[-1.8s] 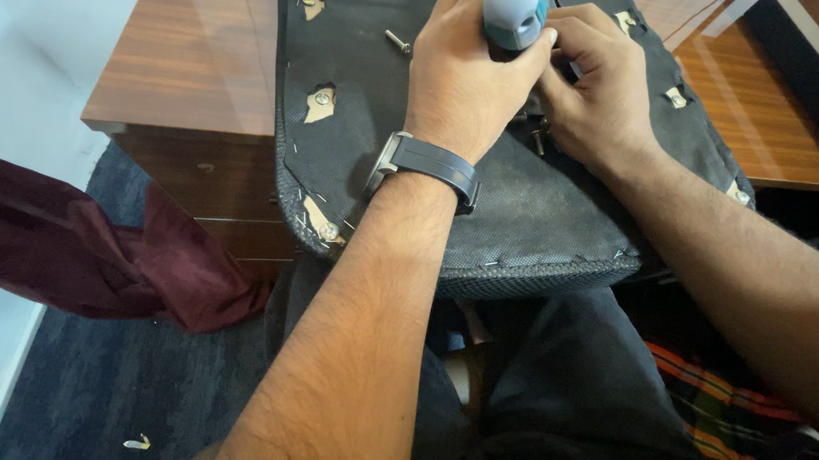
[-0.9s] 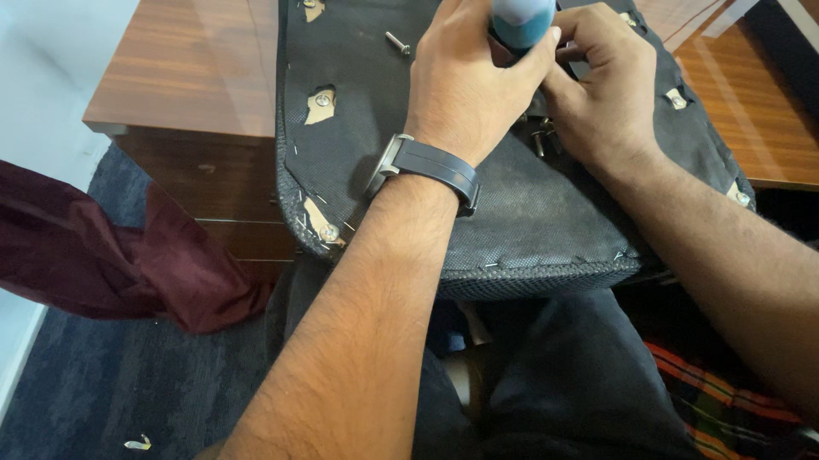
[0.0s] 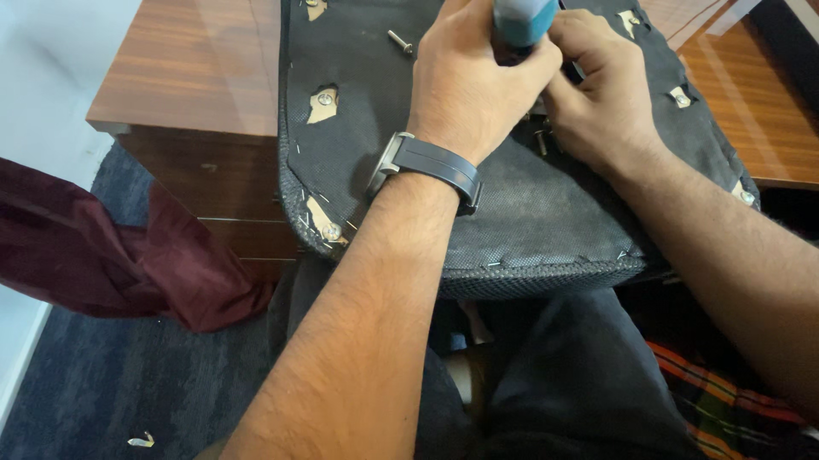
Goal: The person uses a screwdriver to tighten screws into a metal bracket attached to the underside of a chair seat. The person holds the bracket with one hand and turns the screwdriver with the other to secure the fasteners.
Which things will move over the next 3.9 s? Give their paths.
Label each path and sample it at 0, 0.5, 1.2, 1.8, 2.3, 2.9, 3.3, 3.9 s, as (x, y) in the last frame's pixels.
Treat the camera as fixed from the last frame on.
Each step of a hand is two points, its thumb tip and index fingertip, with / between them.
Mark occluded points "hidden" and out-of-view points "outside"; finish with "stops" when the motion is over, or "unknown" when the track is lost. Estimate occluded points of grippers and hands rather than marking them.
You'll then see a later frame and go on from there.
teal and grey screwdriver: (521, 26) (512, 36) (514, 27) (518, 34) (527, 22) (533, 30) stops
left hand: (550, 40)/(524, 5) (565, 39)/(528, 9) (547, 39)/(522, 12) (559, 38)/(524, 18) (552, 39)/(527, 21) (554, 44)/(536, 17) stops

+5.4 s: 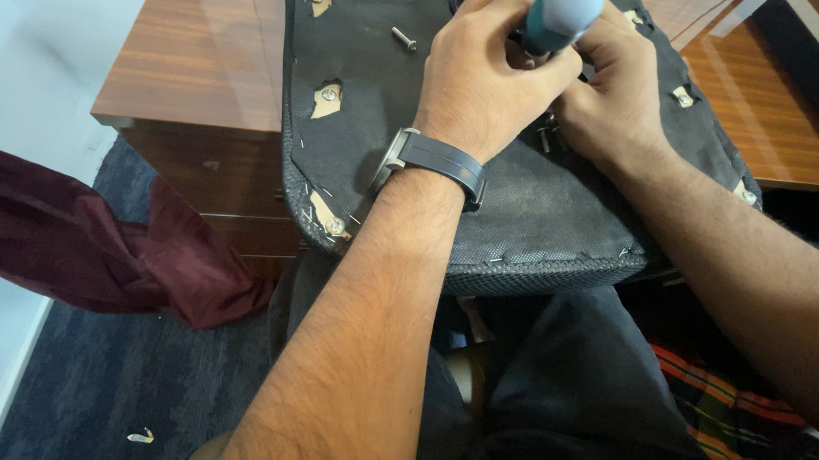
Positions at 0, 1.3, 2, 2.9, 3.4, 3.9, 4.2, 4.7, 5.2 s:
teal and grey screwdriver: (552, 28) (546, 28) (558, 32) (566, 37) (551, 31) (584, 35) (584, 35) (573, 33) (561, 38)

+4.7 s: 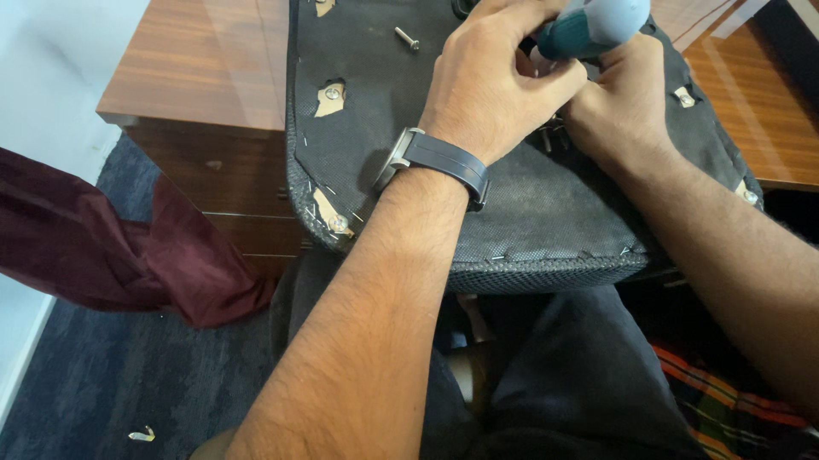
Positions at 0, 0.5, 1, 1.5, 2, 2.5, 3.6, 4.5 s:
teal and grey screwdriver: (577, 33) (565, 38) (564, 30) (565, 26) (570, 19) (554, 38) (587, 20) (581, 26)
left hand: (573, 66)/(567, 11) (575, 62)/(564, 8) (576, 55)/(560, 13) (595, 51)/(562, 6) (571, 44)/outside (576, 55)/(555, 5) (574, 48)/(560, 10) (578, 53)/(565, 15)
right hand: (547, 62)/(542, 61) (541, 61)/(541, 43) (541, 56)/(546, 45) (543, 51)/(548, 49) (547, 53)/(547, 38) (532, 60)/(538, 45) (546, 37)/(546, 34) (545, 49)/(553, 43)

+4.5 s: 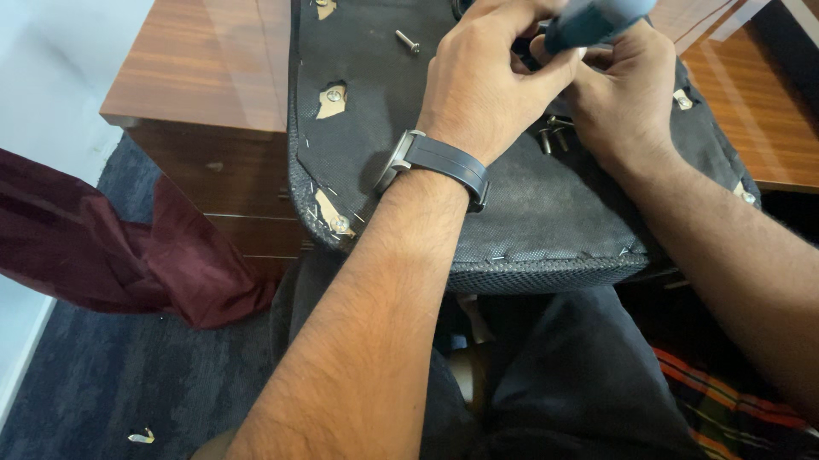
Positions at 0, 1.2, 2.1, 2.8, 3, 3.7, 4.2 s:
teal and grey screwdriver: (582, 26) (589, 28) (580, 25) (576, 28) (572, 24) (614, 50) (606, 46)
left hand: (579, 53)/(566, 15) (588, 62)/(583, 13) (574, 48)/(570, 1) (574, 63)/(571, 11) (576, 55)/(568, 10) (588, 74)/(585, 3) (591, 80)/(591, 9)
right hand: (546, 49)/(554, 43) (543, 51)/(545, 49) (546, 61)/(545, 54) (547, 59)/(541, 53) (544, 52)/(547, 52) (543, 51)/(576, 48) (538, 69)/(556, 51)

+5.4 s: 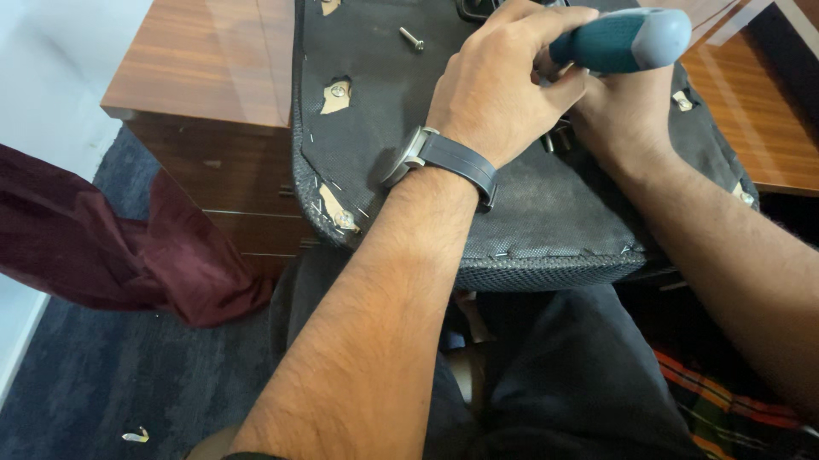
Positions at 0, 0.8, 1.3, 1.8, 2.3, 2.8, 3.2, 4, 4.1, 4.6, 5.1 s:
teal and grey screwdriver: (598, 43) (577, 41) (580, 41) (597, 74) (606, 85) (612, 88) (596, 96) (596, 92) (593, 91) (585, 96) (595, 85)
left hand: (585, 77)/(589, 15) (582, 69)/(578, 5) (578, 71)/(578, 11) (572, 94)/(571, 15) (579, 104)/(587, 29) (566, 105)/(564, 52) (561, 106)/(544, 67) (550, 106)/(547, 64) (545, 99)/(546, 61) (550, 98)/(557, 56) (559, 105)/(559, 48)
right hand: (547, 57)/(557, 56) (555, 68)/(548, 57) (556, 64)/(555, 53) (604, 84)/(634, 29) (588, 119)/(671, 67) (607, 119)/(637, 70) (594, 127)/(645, 80) (587, 141)/(640, 68) (581, 139)/(636, 61) (570, 140)/(620, 69) (579, 126)/(641, 61)

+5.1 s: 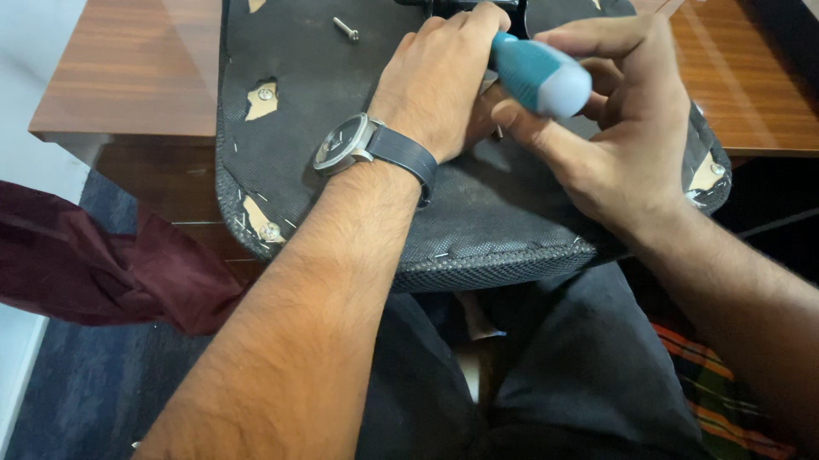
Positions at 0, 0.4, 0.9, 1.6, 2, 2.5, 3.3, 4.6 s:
teal and grey screwdriver: (529, 69) (526, 74) (528, 75) (542, 71) (555, 54) (559, 52) (541, 62) (549, 72)
left hand: (505, 92)/(495, 32) (497, 84)/(492, 49) (509, 107)/(502, 42) (504, 91)/(529, 13) (509, 76)/(532, 5) (517, 70)/outside (515, 82)/(532, 11) (538, 86)/(527, 19)
right hand: (510, 116)/(559, 42) (512, 123)/(549, 43) (509, 120)/(562, 40) (525, 115)/(582, 27) (537, 85)/(595, 23) (540, 89)/(598, 16) (521, 99)/(589, 31) (523, 95)/(583, 43)

